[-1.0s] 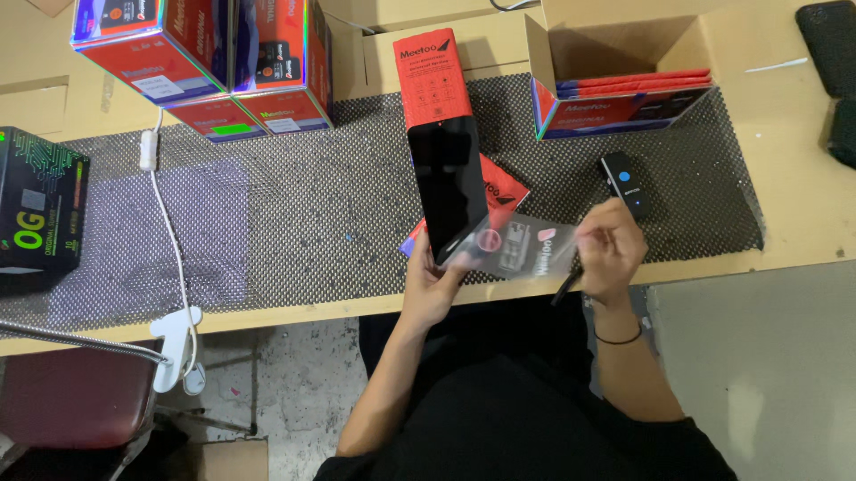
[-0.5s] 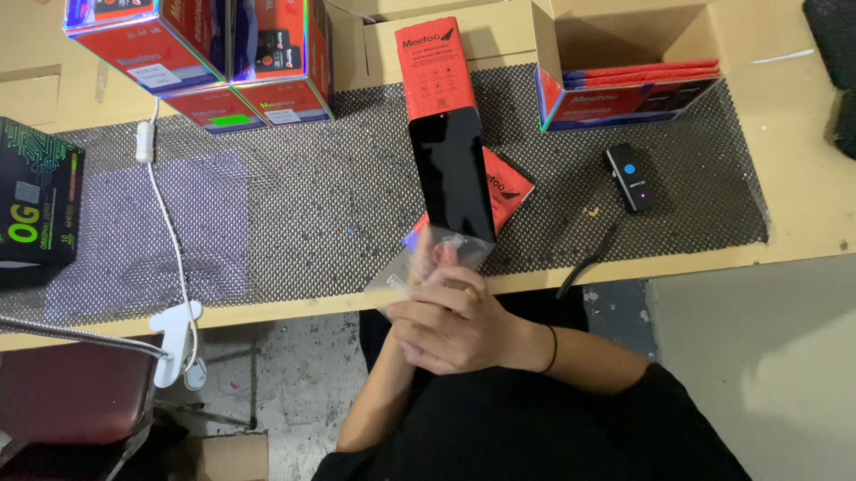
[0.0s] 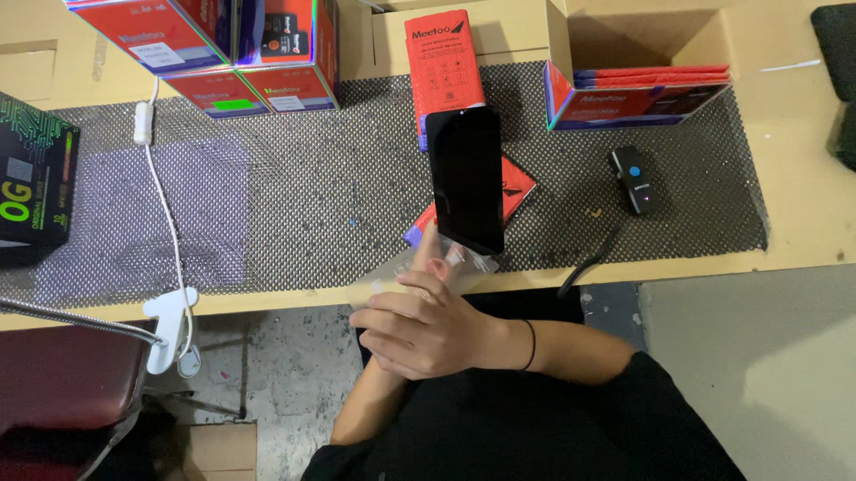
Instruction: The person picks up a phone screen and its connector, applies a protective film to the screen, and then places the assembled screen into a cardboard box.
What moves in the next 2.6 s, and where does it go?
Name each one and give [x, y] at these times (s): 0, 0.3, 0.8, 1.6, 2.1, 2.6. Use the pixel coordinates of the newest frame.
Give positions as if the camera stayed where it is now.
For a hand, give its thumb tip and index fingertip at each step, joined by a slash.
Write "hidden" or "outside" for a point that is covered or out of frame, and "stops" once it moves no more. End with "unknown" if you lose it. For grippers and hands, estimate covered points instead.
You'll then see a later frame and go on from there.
black phone screen: [467, 180] [467, 181] [478, 183] [480, 186] [496, 198] [497, 205]
clear printed protective film: [425, 270] [443, 273] [485, 204] [481, 187] [496, 199] [497, 207]
left hand: [442, 239]/[425, 213] [449, 243]/[439, 205] [464, 247]/[464, 210] [467, 244]/[466, 204] [472, 253]/[476, 221] [470, 256]/[474, 219]
right hand: [394, 319]/[394, 293] [398, 350]/[398, 343] [532, 144]/[528, 147] [494, 237]/[489, 234] [568, 116]/[558, 102] [556, 197]/[554, 165]

